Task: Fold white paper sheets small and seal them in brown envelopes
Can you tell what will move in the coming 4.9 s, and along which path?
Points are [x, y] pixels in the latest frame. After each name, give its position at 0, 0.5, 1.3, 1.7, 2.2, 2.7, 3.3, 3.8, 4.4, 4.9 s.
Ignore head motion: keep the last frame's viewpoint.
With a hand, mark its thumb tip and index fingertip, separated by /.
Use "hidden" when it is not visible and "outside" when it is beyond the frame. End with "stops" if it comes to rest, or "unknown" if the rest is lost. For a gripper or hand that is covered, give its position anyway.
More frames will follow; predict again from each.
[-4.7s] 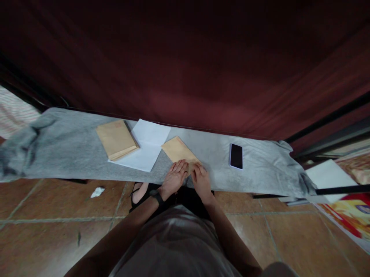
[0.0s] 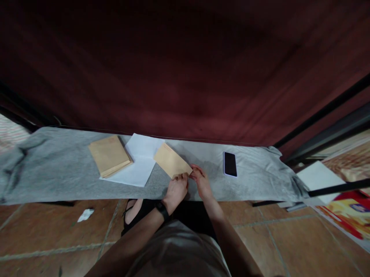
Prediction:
brown envelope: [173, 162] [177, 163] [181, 163] [181, 163] [182, 161] [182, 163] stops
left hand: [184, 180]/[186, 178] [184, 176]/[182, 178] [186, 193]/[185, 180] [178, 193]/[182, 180] [190, 170]/[192, 163] [189, 164]/[190, 157] [180, 195]/[179, 181] [179, 195]/[179, 182] [182, 195]/[183, 182] [181, 197]/[182, 183]
right hand: [194, 169]/[191, 167] [187, 176]/[185, 177] [189, 180]/[190, 177] [183, 192]/[182, 180] [182, 193]/[184, 181] [182, 192]/[185, 180] [185, 194]/[187, 181] [178, 192]/[179, 181] [186, 194]/[185, 183] [185, 194]/[186, 183]

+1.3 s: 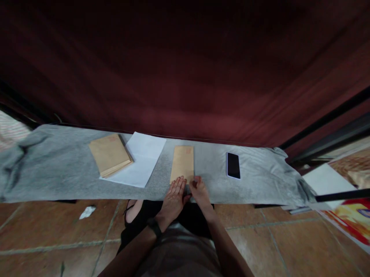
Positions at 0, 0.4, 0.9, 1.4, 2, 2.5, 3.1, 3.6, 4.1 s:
left hand: [187, 196]/[187, 182] [179, 195]/[183, 182] [192, 172]/[194, 164] [191, 166]/[192, 158] [181, 198]/[181, 183] [180, 198]/[181, 184] [184, 198]/[185, 184] [183, 200]/[184, 185] [177, 199]/[178, 183]
right hand: [191, 182]/[192, 179] [185, 194]/[184, 182] [184, 196]/[185, 183] [184, 195]/[187, 182] [186, 196]/[188, 184] [180, 195]/[181, 183] [187, 197]/[187, 185] [187, 197]/[188, 185] [180, 195]/[182, 183]

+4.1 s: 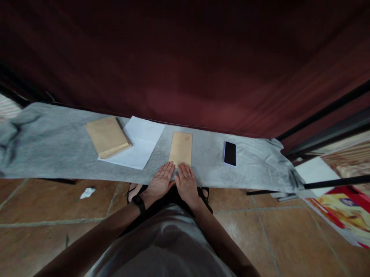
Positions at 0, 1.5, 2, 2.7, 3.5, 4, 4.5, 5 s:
left hand: [174, 180]/[175, 167] [187, 150]/[187, 143] [178, 167]/[179, 157] [175, 167]/[174, 156] [186, 165]/[184, 163] [178, 168]/[176, 164] [176, 162]/[176, 156] [186, 152]/[186, 145]
right hand: [177, 177]/[179, 167] [183, 178]/[185, 167] [183, 179]/[183, 168] [183, 179]/[183, 169] [196, 162]/[193, 163] [190, 170]/[187, 172] [182, 178]/[183, 167] [182, 178]/[183, 167]

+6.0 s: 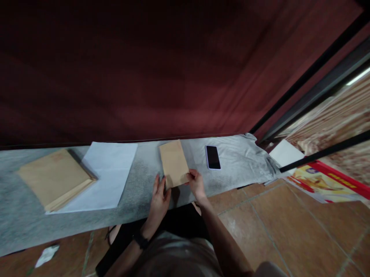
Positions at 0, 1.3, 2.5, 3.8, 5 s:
brown envelope: [175, 163] [195, 163] stops
white paper sheet: [107, 173] [106, 173] [150, 184] [160, 173] [143, 174]
left hand: [168, 190]/[166, 178] [119, 198]/[114, 193] [172, 209]/[175, 205] [152, 189]/[145, 178] [130, 172]/[129, 172]
right hand: [188, 175]/[185, 172] [183, 187]/[181, 179] unknown

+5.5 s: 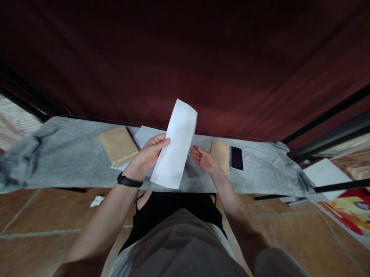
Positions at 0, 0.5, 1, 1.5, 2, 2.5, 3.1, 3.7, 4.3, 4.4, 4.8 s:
white paper sheet: [177, 146] [183, 144] [196, 139] [185, 167] [185, 165] [187, 165] [185, 163] [184, 162] [185, 161] [185, 162] [184, 166]
left hand: [174, 142]/[173, 141] [172, 141]/[171, 140] [171, 148]/[168, 147] [168, 167]/[172, 167] [179, 164]/[185, 160] [190, 160]/[192, 152] [176, 189]/[183, 175] [172, 183]/[185, 176] [168, 184]/[181, 176] [167, 186]/[180, 177] [167, 190]/[176, 184]

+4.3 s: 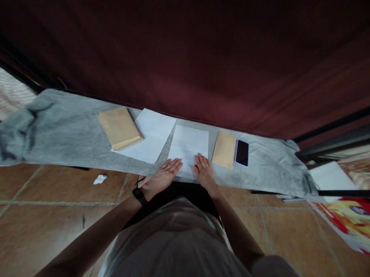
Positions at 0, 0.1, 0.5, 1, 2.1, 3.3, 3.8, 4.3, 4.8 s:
left hand: [169, 173]/[183, 166] [168, 174]/[182, 167] [167, 178]/[177, 173] [168, 165]/[168, 165] [172, 148]/[172, 146] [195, 150]/[194, 141] [184, 150]/[181, 139] [187, 151]/[186, 140] [193, 153]/[191, 142]
right hand: [194, 168]/[195, 157] [197, 172]/[197, 160] [207, 182]/[200, 172] [209, 170]/[206, 172] [207, 156]/[209, 149] [194, 156]/[195, 147] [194, 154]/[199, 146] stops

